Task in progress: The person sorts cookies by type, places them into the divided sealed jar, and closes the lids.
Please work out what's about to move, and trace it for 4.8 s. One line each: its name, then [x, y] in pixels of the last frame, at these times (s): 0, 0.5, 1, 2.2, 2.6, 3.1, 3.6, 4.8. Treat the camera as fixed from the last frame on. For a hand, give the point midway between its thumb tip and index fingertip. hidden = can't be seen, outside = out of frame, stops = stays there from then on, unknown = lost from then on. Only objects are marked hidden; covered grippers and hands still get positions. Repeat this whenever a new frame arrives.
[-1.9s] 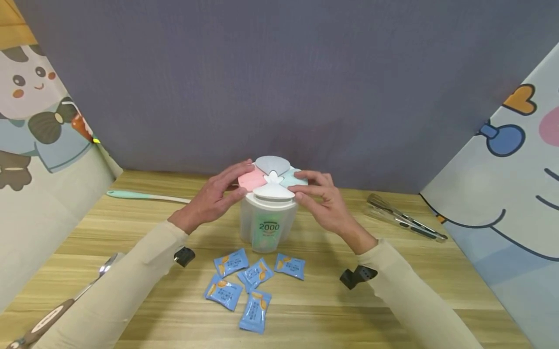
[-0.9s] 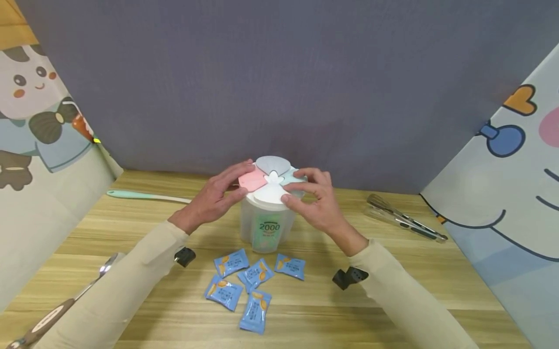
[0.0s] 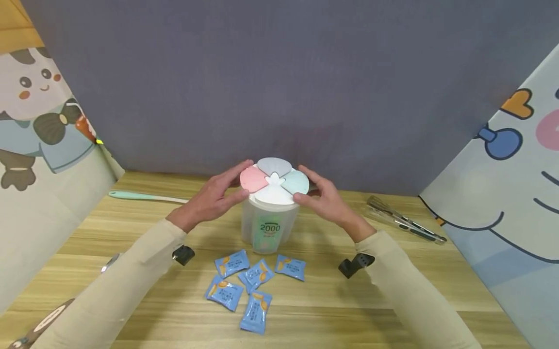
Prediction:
right hand: [298, 180] [301, 184] [306, 189] [301, 179] [302, 186] [301, 190] [297, 197] [295, 201]

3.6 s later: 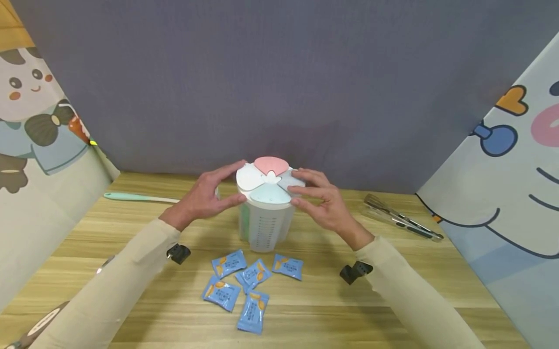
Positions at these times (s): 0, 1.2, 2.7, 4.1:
right hand: [293, 196] [291, 201] [293, 179] [303, 178]

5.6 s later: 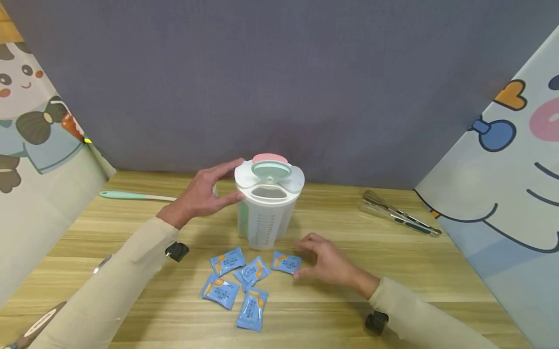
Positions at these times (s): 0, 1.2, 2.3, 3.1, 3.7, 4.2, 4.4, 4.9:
blue cookie packet: [286, 264] [288, 265] [295, 268] [303, 243] [307, 215] [302, 190] [298, 186] [296, 185]
right hand: [296, 262] [298, 268] [311, 271] [323, 245] [327, 215] [324, 188] [320, 182] [310, 176]

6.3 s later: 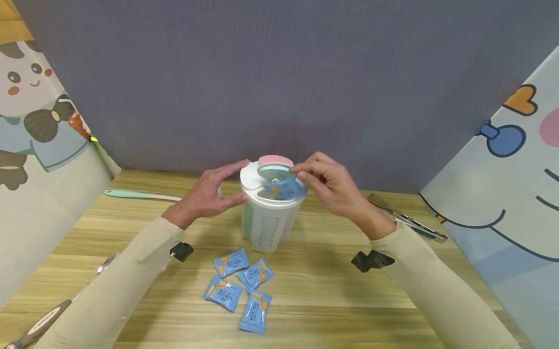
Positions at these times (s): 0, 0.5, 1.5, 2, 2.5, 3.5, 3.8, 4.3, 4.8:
blue cookie packet: [286, 189] [268, 231] hidden hidden hidden hidden hidden hidden hidden
blue cookie packet: [255, 311] [255, 311] [255, 311] [255, 311] [255, 311] [254, 316] [262, 320] [276, 322] [287, 292]
right hand: [299, 175] [297, 193] [276, 264] [267, 294] [265, 306] [267, 306] [273, 308] [285, 307] [306, 287]

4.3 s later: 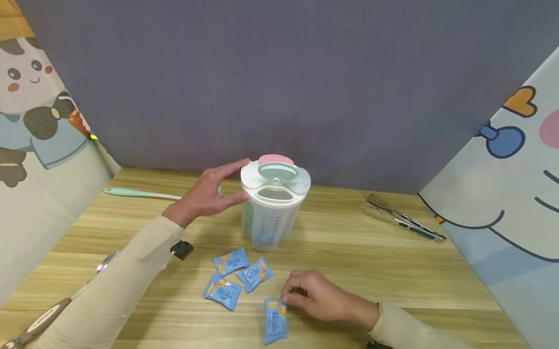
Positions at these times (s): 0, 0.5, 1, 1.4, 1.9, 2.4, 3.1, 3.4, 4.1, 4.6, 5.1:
blue cookie packet: [276, 321] [287, 291] [311, 257] [322, 230] [321, 206] [315, 187] [293, 179] [287, 185] [283, 192] hidden hidden
right hand: [285, 306] [306, 286] [329, 254] [343, 226] [344, 199] [339, 180] [317, 172] [307, 177] [300, 187] stops

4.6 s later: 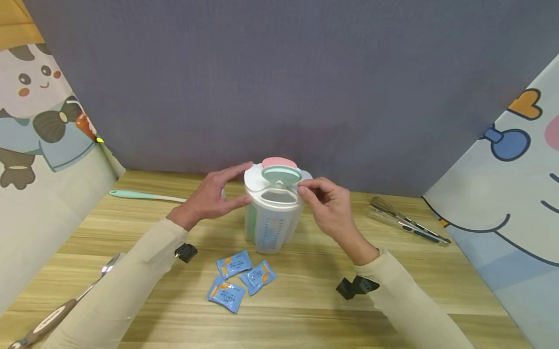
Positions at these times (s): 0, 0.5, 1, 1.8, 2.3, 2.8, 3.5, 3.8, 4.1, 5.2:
blue cookie packet: [259, 277] [259, 277] [259, 277] [259, 277] [259, 277] [258, 277] [263, 284] [271, 290] [273, 289] [299, 255]
right hand: [302, 190] [305, 193] [297, 215] [279, 260] [269, 275] [266, 270] [275, 283] [284, 290] [289, 290] [310, 251]

